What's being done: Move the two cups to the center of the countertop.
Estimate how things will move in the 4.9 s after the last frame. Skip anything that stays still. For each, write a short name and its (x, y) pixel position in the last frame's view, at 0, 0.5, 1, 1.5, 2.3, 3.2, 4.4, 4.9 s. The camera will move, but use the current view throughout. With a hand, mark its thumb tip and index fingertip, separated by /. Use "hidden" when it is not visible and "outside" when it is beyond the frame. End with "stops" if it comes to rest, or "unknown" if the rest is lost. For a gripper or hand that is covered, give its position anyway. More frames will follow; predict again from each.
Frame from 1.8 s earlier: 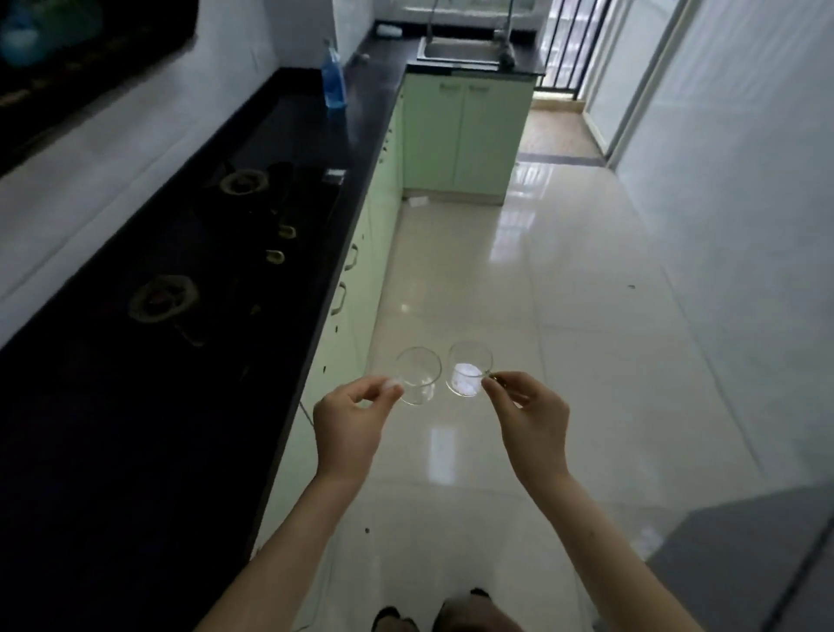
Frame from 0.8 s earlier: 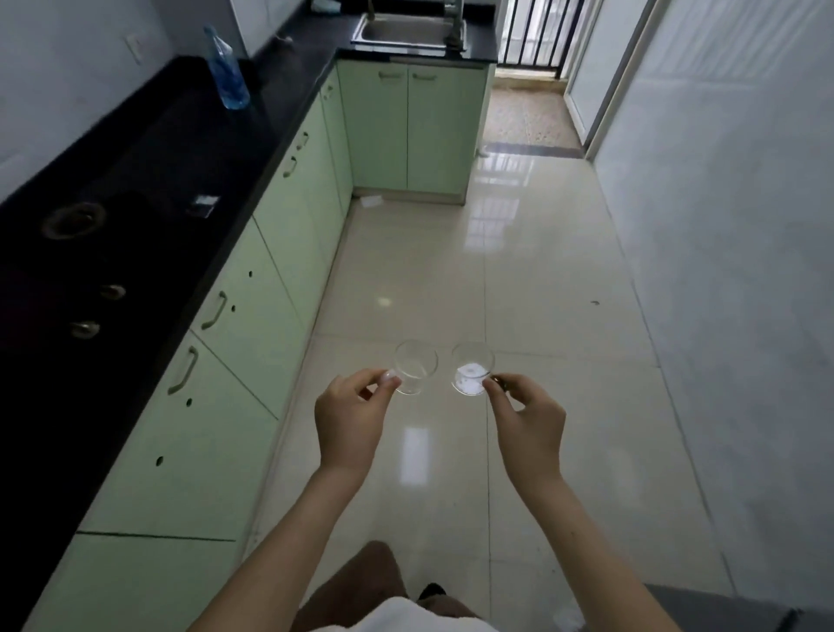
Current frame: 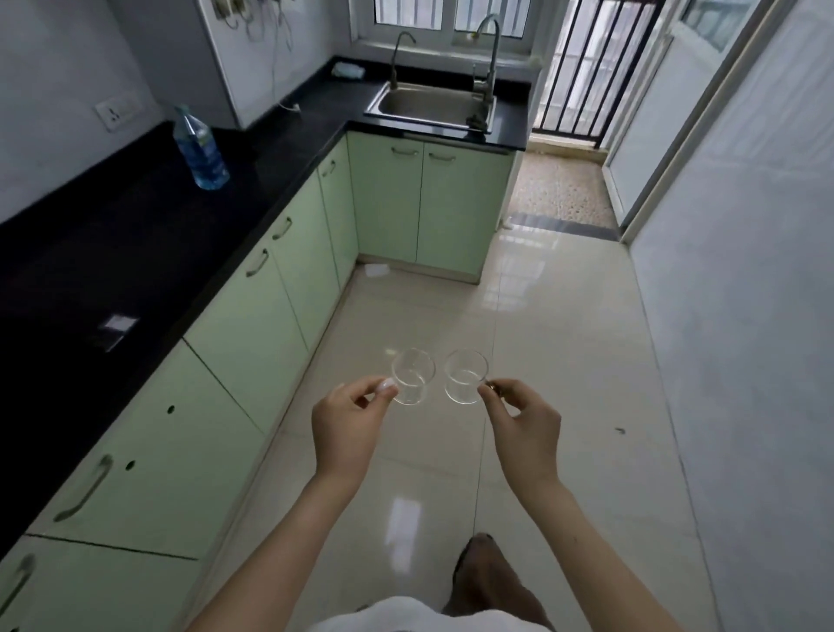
clear glass cup with white handle: (412, 375) (419, 251) (340, 203) (259, 157) (213, 178) (215, 196) stops
clear glass cup with dark handle: (465, 375) (472, 202) (371, 154) (282, 103) (219, 131) (216, 150) stops
left hand: (389, 385)/(391, 385) (408, 263)/(409, 262) (333, 214)/(337, 213) (255, 165)/(255, 165) (214, 184)/(211, 184) (216, 202)/(215, 201) (228, 196)/(206, 199) (224, 195)/(206, 199)
right hand: (481, 389)/(481, 390) (466, 243)/(464, 245) (374, 195)/(372, 198) (293, 145)/(294, 148) (236, 166)/(234, 166) (238, 182)/(235, 182) (231, 191)/(222, 183) (228, 188)/(220, 181)

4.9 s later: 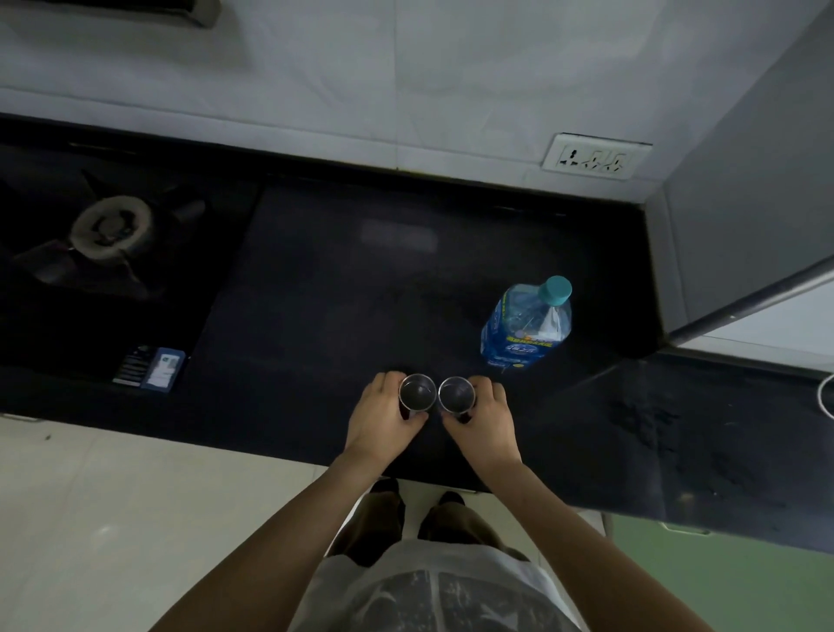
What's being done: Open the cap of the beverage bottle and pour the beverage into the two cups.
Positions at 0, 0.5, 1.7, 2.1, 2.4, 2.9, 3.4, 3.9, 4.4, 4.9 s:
clear glass cup with white handle: (417, 395) (395, 347) stops
clear glass cup with dark handle: (456, 397) (437, 352) hidden (445, 359) stops
left hand: (425, 411)/(409, 383) (404, 365)/(389, 342) (571, 303)/(576, 263) (567, 297)/(571, 278) (573, 291)/(558, 278) (579, 295)/(561, 273) (577, 292)/(550, 281) (586, 288)/(539, 273) (578, 302)/(570, 276) (564, 298)/(580, 264)
right hand: (446, 411)/(464, 385) (430, 366)/(448, 343) (524, 347)/(549, 264) (520, 346)/(536, 295) (519, 343)/(535, 288) (518, 342)/(532, 285) (518, 340)/(534, 284) (520, 338)/(532, 288) (517, 340)/(533, 287) (515, 343)/(533, 288)

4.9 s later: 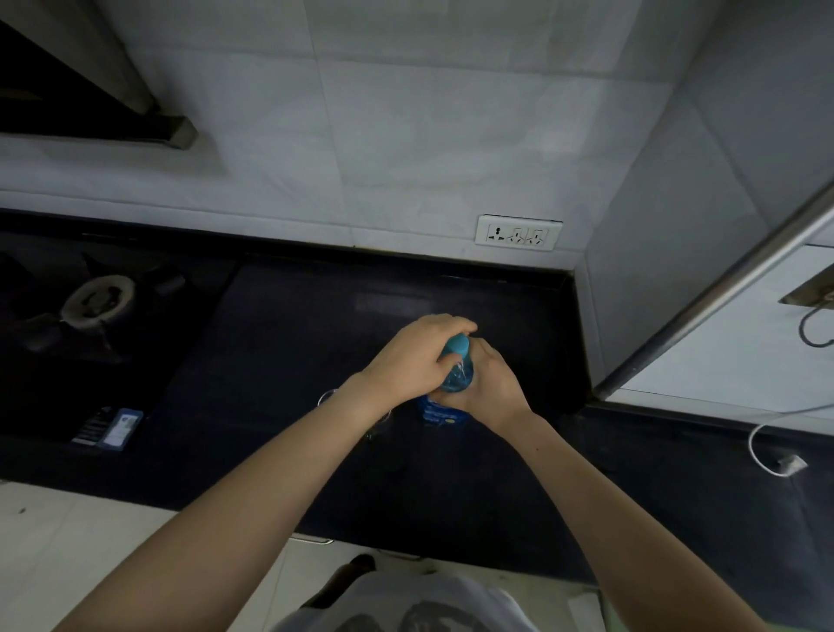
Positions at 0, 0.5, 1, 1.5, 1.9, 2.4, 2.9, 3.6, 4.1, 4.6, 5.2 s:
clear glass cup with white handle: (328, 400) (328, 400) (328, 400) (328, 400) (328, 400) (328, 400) (328, 400) (331, 407) (331, 370) (393, 334) (388, 314)
blue plastic beverage bottle: (451, 383) (451, 383) (451, 383) (451, 383) (451, 383) (451, 383) (451, 383) (451, 383) (446, 379) (477, 359) (513, 327)
light blue bottle cap: (457, 344) (458, 346) (456, 330) (420, 460) (404, 474) (397, 474) stops
left hand: (459, 352)/(473, 323) (458, 351)/(472, 326) (461, 339)/(468, 300) (427, 473)/(433, 442) (406, 479)/(414, 453) (403, 476)/(403, 441) (332, 428)/(316, 420) (332, 426)/(339, 432) (327, 391)/(338, 399) (373, 351)/(381, 365) (364, 323)/(369, 344)
right hand: (431, 396)/(450, 345) (431, 396)/(448, 347) (432, 396)/(450, 347) (431, 398)/(453, 341) (430, 397)/(451, 342) (429, 396)/(451, 342) (431, 397)/(451, 345) (429, 398)/(454, 344) (427, 401)/(448, 341) (448, 372)/(479, 304) (472, 348)/(434, 274)

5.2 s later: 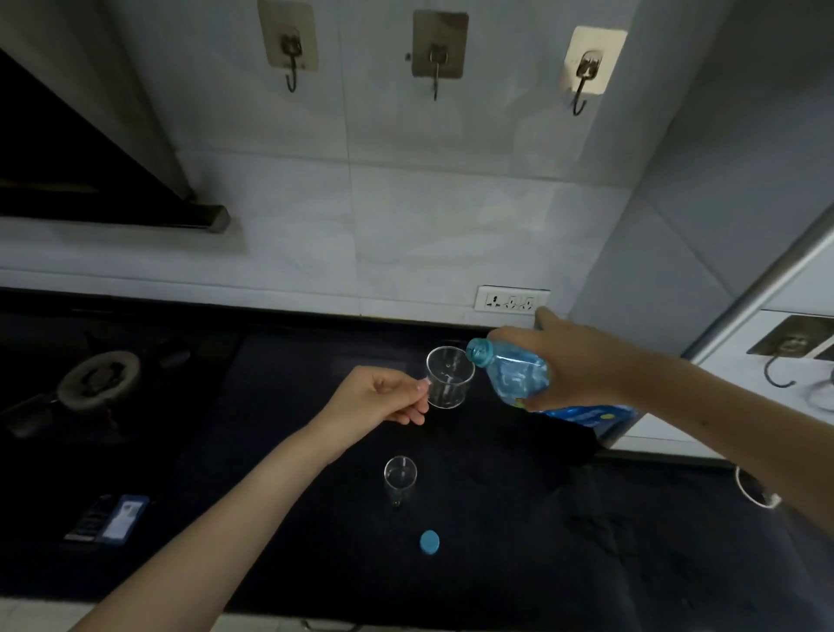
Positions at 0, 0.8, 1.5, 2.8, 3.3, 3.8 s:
clear glass cup with white handle: (448, 377) (442, 372) (444, 380) (446, 393) (444, 396) (436, 390)
blue plastic beverage bottle: (547, 383) (541, 339) (546, 334) (552, 327) (557, 326) (528, 365)
left hand: (426, 386)/(427, 405) (420, 378)/(423, 395) (421, 386)/(425, 403) (425, 399)/(428, 417) (424, 403)/(425, 422) (412, 400)/(417, 417)
right hand: (522, 403)/(483, 341) (520, 376)/(469, 331) (520, 373)/(467, 330) (533, 367)/(477, 320) (540, 364)/(491, 310) (510, 396)/(488, 324)

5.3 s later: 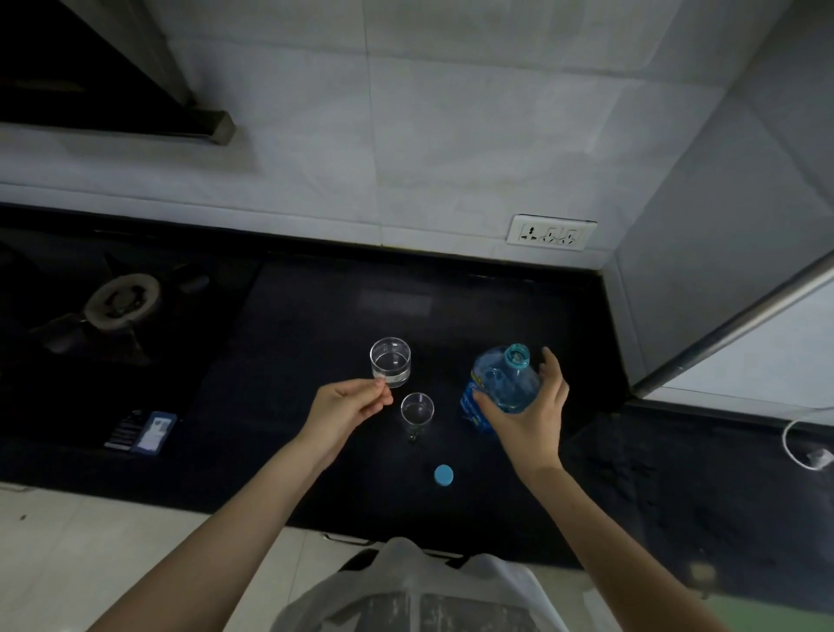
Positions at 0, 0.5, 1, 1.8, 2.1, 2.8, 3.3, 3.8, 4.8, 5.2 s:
clear glass cup with white handle: (390, 361) (372, 378) (372, 401) stops
clear glass cup with dark handle: (417, 412) (417, 412) (417, 412) (417, 412) (417, 412) (417, 409) (439, 385) (435, 379) (463, 300) (453, 301)
blue plastic beverage bottle: (500, 388) (499, 388) (499, 388) (499, 388) (499, 388) (499, 388) (499, 388) (501, 383) (588, 245) (574, 233)
left hand: (381, 383)/(391, 389) (368, 401)/(376, 403) (370, 424)/(374, 423) (373, 428)/(375, 427) (384, 433)/(377, 432) (414, 426)/(424, 437) (431, 404)/(441, 420) (426, 399)/(434, 418) (450, 314)/(452, 352) (439, 313)/(441, 352)
right hand: (478, 397)/(542, 349) (440, 433)/(451, 390) (433, 451)/(447, 407) (434, 467)/(433, 444) (442, 464)/(443, 438) (447, 469)/(452, 436) (494, 440)/(545, 403) (479, 401)/(522, 363) (562, 281)/(579, 208) (566, 275)/(548, 205)

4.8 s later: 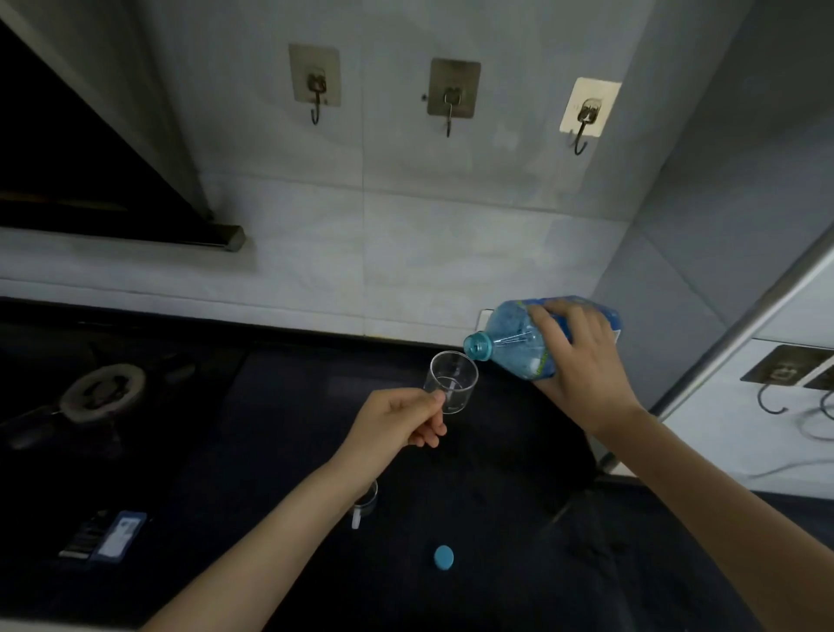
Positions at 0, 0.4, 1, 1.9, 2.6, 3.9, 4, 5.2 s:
clear glass cup with dark handle: (451, 382) (442, 383) (437, 390) (439, 399) (441, 404) (445, 428) (446, 439) (417, 485)
blue plastic beverage bottle: (545, 336) (533, 327) (535, 325) (543, 321) (543, 323) (520, 401) (517, 424) (491, 481)
left hand: (442, 394)/(445, 426) (434, 393)/(436, 427) (429, 401)/(430, 435) (432, 409)/(433, 443) (434, 415)/(435, 447) (438, 443)/(443, 472) (440, 455)/(447, 481) (417, 507)/(429, 517)
right hand: (528, 365)/(535, 309) (531, 360)/(512, 307) (527, 358)/(515, 303) (533, 354)/(517, 303) (533, 357)/(518, 305) (497, 427)/(534, 370) (493, 446)/(534, 394) (471, 503)/(512, 459)

